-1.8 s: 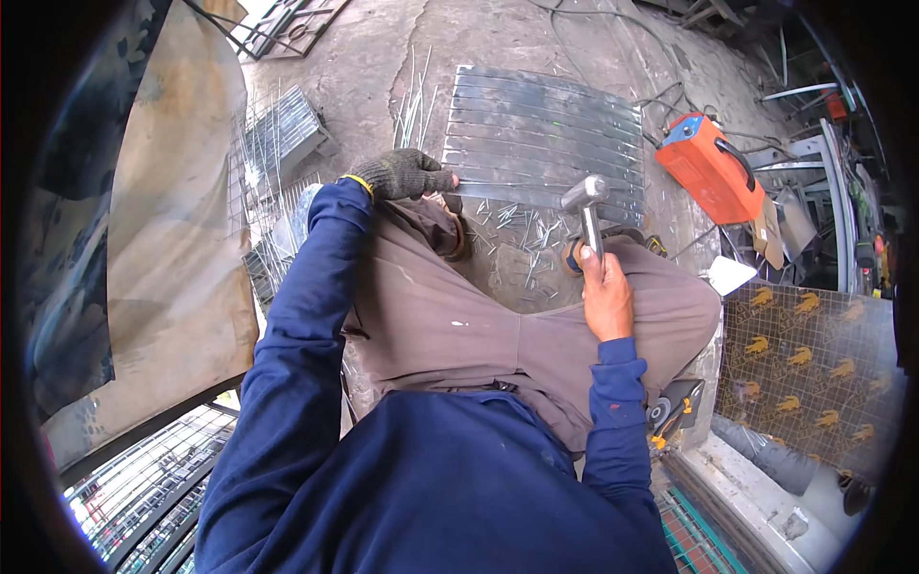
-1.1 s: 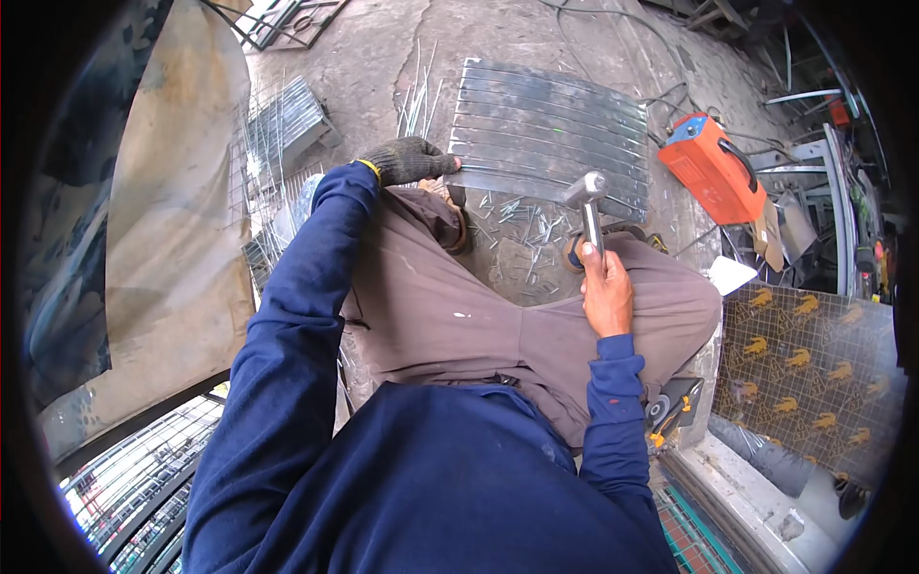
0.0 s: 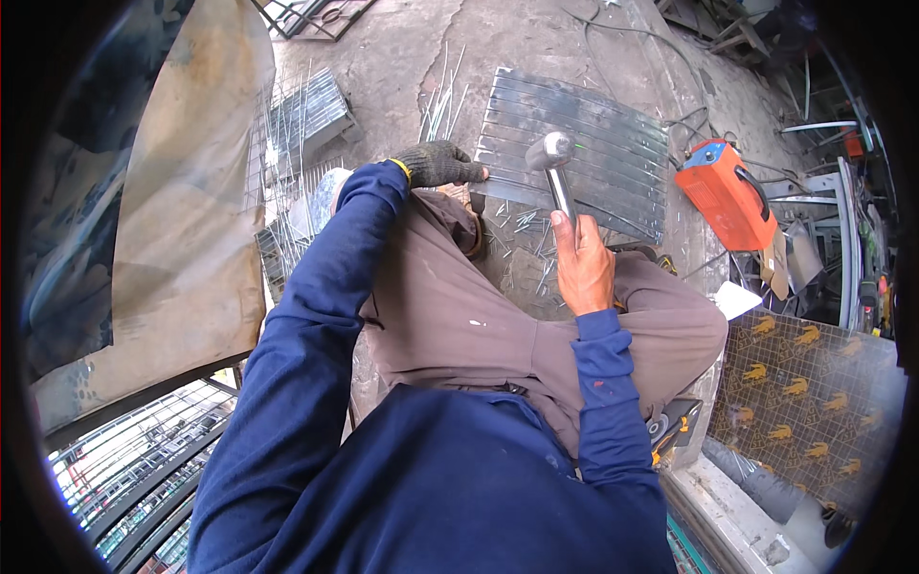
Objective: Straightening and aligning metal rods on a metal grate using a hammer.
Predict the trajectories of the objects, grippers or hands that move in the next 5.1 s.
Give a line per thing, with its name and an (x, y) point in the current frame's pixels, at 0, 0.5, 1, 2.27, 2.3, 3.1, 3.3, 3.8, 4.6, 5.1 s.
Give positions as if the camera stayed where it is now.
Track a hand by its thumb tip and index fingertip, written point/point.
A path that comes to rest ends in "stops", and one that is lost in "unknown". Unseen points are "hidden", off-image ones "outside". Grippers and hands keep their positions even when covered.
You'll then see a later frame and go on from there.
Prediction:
steel hammer: (559, 182) (544, 211) (654, 246) (636, 230) (633, 232) (659, 224) (662, 228) (643, 235) (656, 229) (635, 241)
thin metal rod: (574, 201) (568, 200) (559, 202) (561, 203) (557, 205) stops
left hand: (489, 178)/(466, 180) (487, 175)/(465, 178) (470, 181)/(453, 189) (473, 186)/(458, 191) (470, 186)/(456, 190) (466, 186)/(453, 191) stops
right hand: (555, 218)/(569, 239) (550, 241)/(566, 258) (649, 276)/(640, 299) (629, 264)/(628, 278) (631, 264)/(628, 279) (649, 259)/(642, 273) (647, 262)/(639, 277) (630, 270)/(630, 269) (648, 260)/(643, 276) (628, 271)/(628, 283)

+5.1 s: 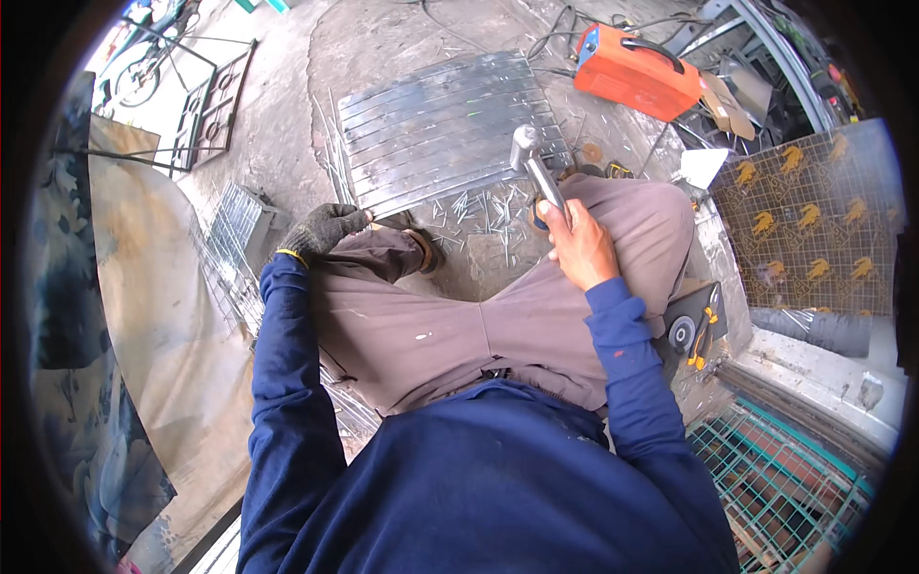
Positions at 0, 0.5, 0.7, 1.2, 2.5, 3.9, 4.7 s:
steel hammer: (540, 174) (588, 120) (563, 163) (558, 153) (569, 172) (590, 152) (563, 169)
right hand: (547, 206)/(560, 215) (592, 167)/(584, 187) (579, 184)/(582, 206) (569, 181)/(575, 209) (579, 201)/(570, 216) (591, 192)/(585, 203) (575, 200)/(571, 225)

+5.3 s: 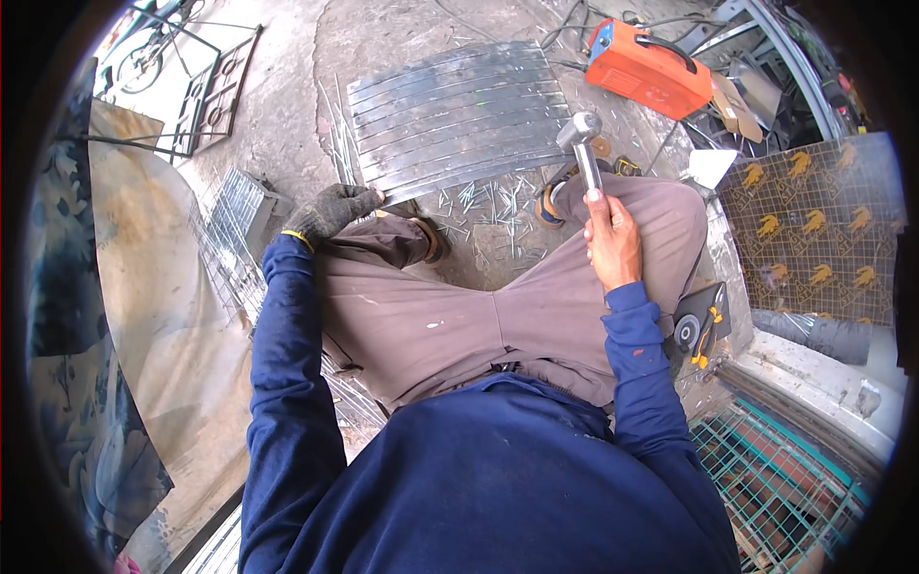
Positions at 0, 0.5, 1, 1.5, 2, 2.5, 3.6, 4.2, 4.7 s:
steel hammer: (586, 161) (565, 167) (583, 159) (594, 162) (593, 163) (560, 168) (506, 174) (556, 175) (544, 179)
right hand: (591, 193)/(583, 206) (572, 200)/(576, 212) (587, 198)/(583, 210) (599, 196)/(587, 205) (598, 195)/(584, 206) (574, 199)/(573, 212) (524, 203)/(539, 216) (566, 209)/(562, 236) (553, 212)/(550, 225)

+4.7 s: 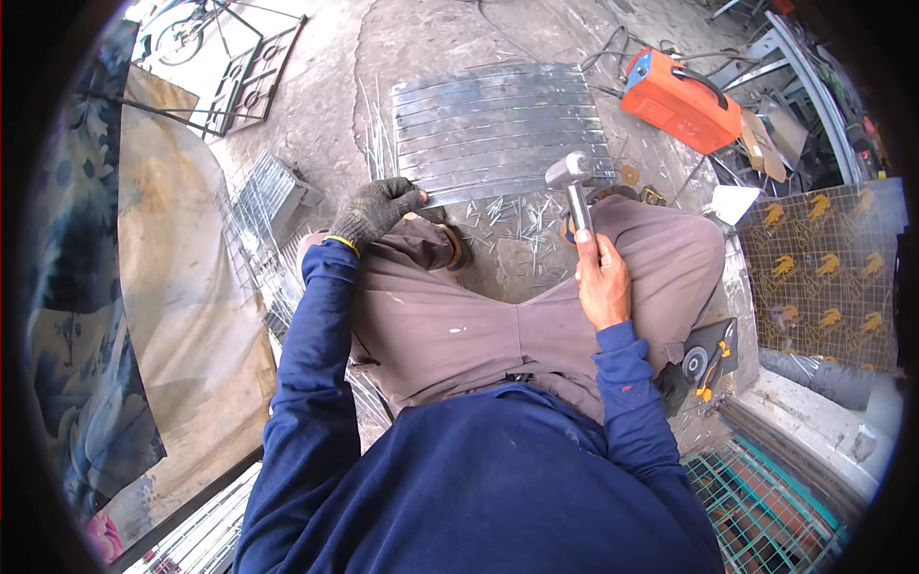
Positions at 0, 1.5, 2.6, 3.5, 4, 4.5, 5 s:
steel hammer: (576, 201) (571, 193) (589, 179) (567, 156) (565, 183) (569, 162) (548, 169)
thin metal rod: (513, 181) (511, 186) (499, 188) (497, 184) (495, 171) (503, 185) (504, 184)
left hand: (423, 200)/(418, 202) (424, 203)/(397, 205) (408, 208)/(406, 212) (410, 207)/(404, 214) (408, 200)/(409, 206) stops
right hand: (582, 234)/(576, 246) (578, 226)/(574, 243) (590, 217)/(579, 237) (570, 197)/(576, 228) (570, 220)/(573, 247) (567, 207)/(568, 237) (549, 213)/(561, 234)

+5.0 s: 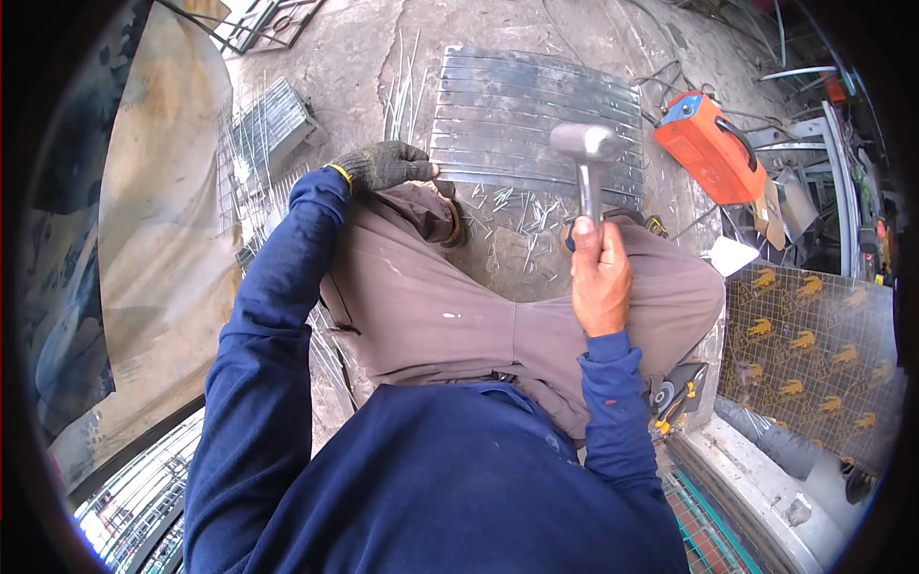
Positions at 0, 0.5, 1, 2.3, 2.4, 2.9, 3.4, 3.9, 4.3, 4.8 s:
steel hammer: (589, 179) (572, 196) (569, 176) (496, 180) (496, 173) (511, 163) (542, 194) (523, 177) (621, 212) (643, 219)
right hand: (580, 223)/(581, 246) (565, 227)/(577, 251) (565, 218)/(574, 242) (504, 210)/(529, 222) (499, 211)/(526, 223) (512, 204)/(538, 225) (547, 220)/(565, 236) (536, 218)/(558, 232) (619, 234)/(618, 260) (636, 245)/(618, 275)

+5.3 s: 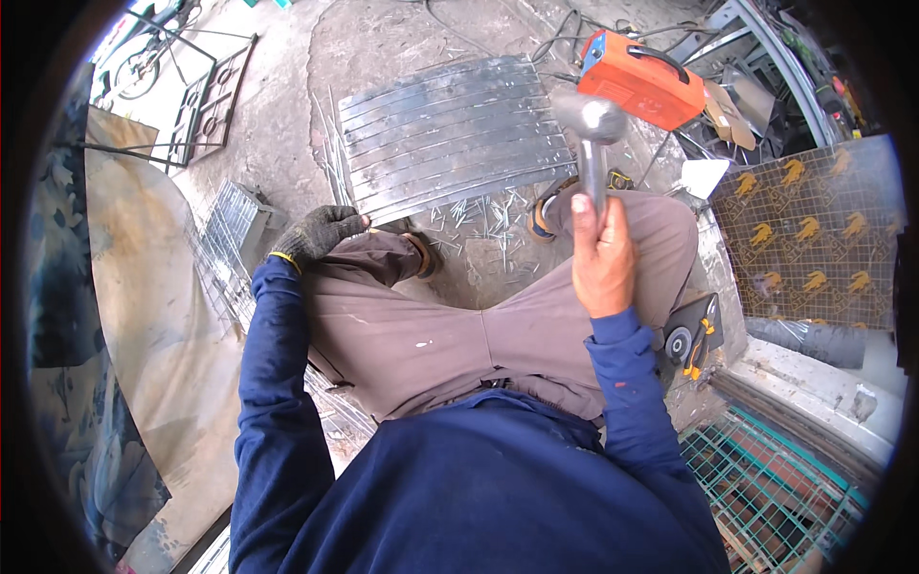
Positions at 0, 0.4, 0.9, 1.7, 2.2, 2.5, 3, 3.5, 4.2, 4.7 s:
steel hammer: (592, 159) (587, 156) (609, 151) (579, 172) (621, 145) (600, 168) (542, 183) (591, 156) (545, 163) (597, 173)
right hand: (574, 201)/(588, 217) (578, 195)/(589, 216) (600, 192)/(605, 217) (574, 207)/(587, 225) (604, 185)/(610, 218) (590, 201)/(600, 227) (547, 218)/(564, 233) (582, 197)/(585, 227) (548, 204)/(561, 223) (591, 207)/(596, 236)

